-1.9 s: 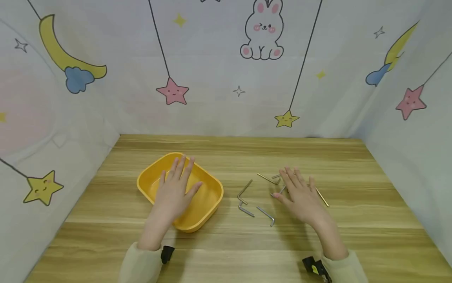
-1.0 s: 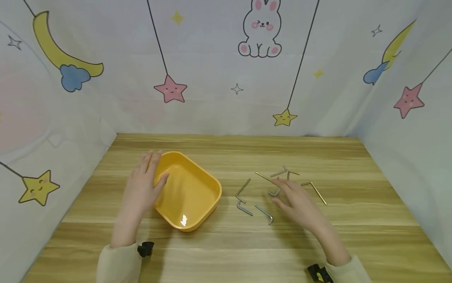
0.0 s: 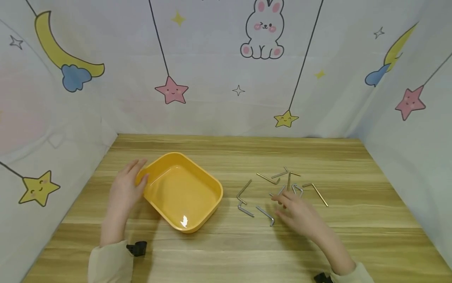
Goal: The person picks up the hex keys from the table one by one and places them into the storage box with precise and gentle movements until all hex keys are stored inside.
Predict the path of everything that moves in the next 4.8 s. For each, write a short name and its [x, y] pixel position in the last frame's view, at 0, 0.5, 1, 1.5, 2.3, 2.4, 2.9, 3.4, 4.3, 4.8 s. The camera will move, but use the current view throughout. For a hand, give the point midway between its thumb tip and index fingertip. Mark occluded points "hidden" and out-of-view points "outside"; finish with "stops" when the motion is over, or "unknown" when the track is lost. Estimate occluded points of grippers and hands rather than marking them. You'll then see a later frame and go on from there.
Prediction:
silver hex key: [267, 214] [267, 214] [267, 214] [265, 213] [264, 215] [264, 214] [264, 214] [264, 210] [250, 201] [238, 194]
right hand: [269, 204] [268, 209] [264, 211] [261, 214] [266, 213] [267, 214] [268, 215] [266, 210] [253, 202] [243, 196]

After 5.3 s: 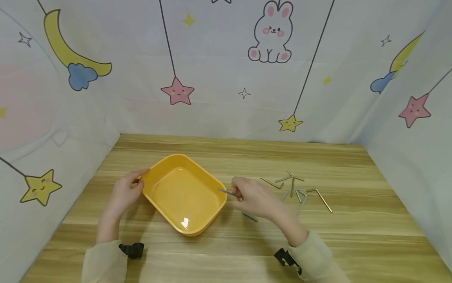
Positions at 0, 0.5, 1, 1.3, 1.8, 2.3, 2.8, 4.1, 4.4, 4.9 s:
silver hex key: [229, 193] [214, 194] [207, 195] [205, 197] [199, 200] [194, 202] stops
right hand: [232, 196] [218, 196] [213, 198] [210, 199] [205, 201] [200, 203] [199, 203] [197, 198] [198, 198] [204, 197]

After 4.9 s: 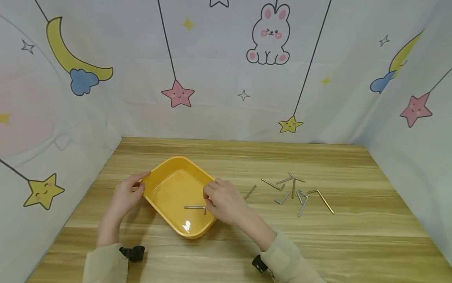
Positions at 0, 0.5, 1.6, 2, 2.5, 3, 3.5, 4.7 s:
right hand: [204, 198] [210, 200] [228, 205] [233, 209] [237, 210] [241, 211] stops

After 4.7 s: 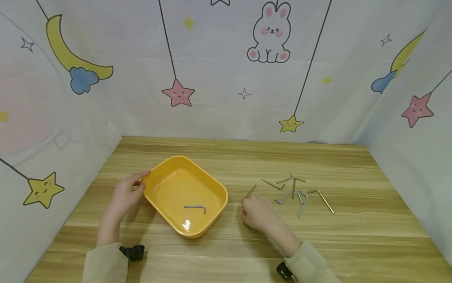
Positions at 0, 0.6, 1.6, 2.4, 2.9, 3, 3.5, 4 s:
short silver hex key: hidden hidden [245, 206] [245, 203] [241, 200] [240, 199] [234, 195] [224, 193]
right hand: [243, 212] [244, 212] [247, 210] [245, 205] [239, 202] [237, 201] [230, 196] [221, 194]

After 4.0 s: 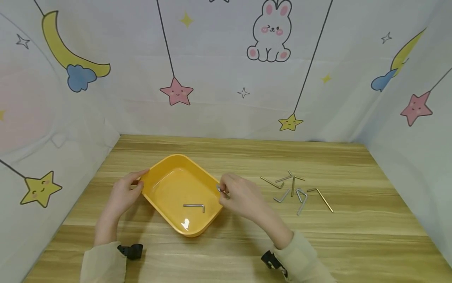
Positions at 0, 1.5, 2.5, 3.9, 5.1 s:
short silver hex key: [223, 192] [211, 193] [206, 192] [206, 201] [206, 201]
right hand: [221, 193] [210, 195] [206, 193] [207, 195] [217, 192]

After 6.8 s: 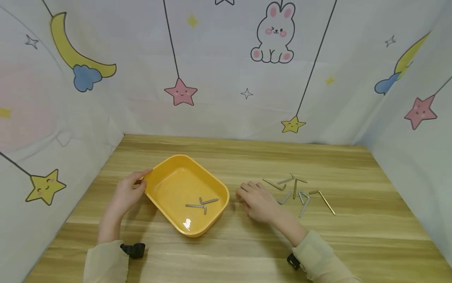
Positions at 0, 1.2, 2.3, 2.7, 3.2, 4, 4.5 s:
brass hex key: hidden [244, 202] [242, 199] [241, 199] [239, 195] [234, 189] [236, 185]
right hand: [237, 199] [242, 198] [243, 197] [244, 197] [241, 194] [235, 188] [238, 183]

